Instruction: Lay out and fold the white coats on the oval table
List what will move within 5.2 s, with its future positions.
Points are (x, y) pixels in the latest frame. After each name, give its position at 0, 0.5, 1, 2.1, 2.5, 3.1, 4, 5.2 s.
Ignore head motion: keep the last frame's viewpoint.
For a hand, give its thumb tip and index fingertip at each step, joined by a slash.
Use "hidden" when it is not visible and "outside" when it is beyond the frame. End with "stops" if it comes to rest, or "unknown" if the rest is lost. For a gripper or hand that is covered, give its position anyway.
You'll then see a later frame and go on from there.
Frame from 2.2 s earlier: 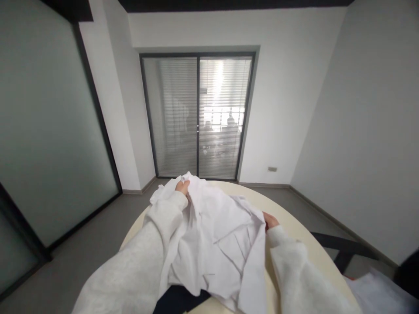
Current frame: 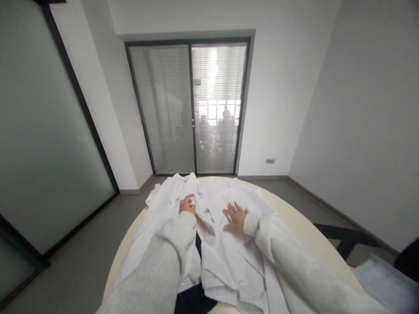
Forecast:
white coat: (232, 244) (234, 249) (236, 248) (238, 238) (240, 251) (230, 243) (230, 239) (231, 245)
left hand: (191, 207)/(193, 196) (194, 202)/(193, 196) (196, 203)/(194, 195) (209, 204)/(210, 197) (225, 225)/(228, 223) (223, 235)/(226, 223) (221, 202)/(219, 198) (233, 227)/(230, 213)
right hand: (226, 228)/(224, 211) (242, 250)/(231, 234) (218, 234)/(216, 216) (219, 269)/(220, 261) (228, 241)/(228, 242) (219, 202)/(219, 195) (227, 208)/(223, 198) (227, 202)/(222, 196)

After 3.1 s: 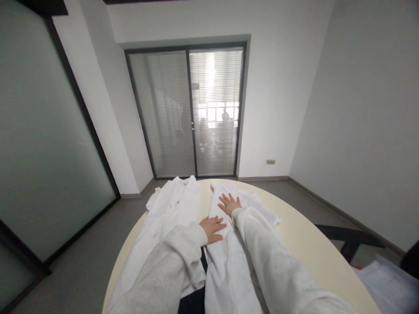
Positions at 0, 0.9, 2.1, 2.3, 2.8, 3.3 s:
white coat: (230, 246) (231, 241) (232, 248) (234, 250) (235, 258) (230, 246)
left hand: (223, 238)/(227, 225) (220, 204)/(219, 200) (233, 229)/(231, 215) (242, 249)/(238, 228) (233, 256)/(228, 243) outside/(214, 312)
right hand: (219, 204)/(219, 197) (228, 211)/(223, 200) (227, 204)/(222, 198) (227, 201)/(224, 195) (224, 219)/(221, 210) (223, 210)/(220, 203)

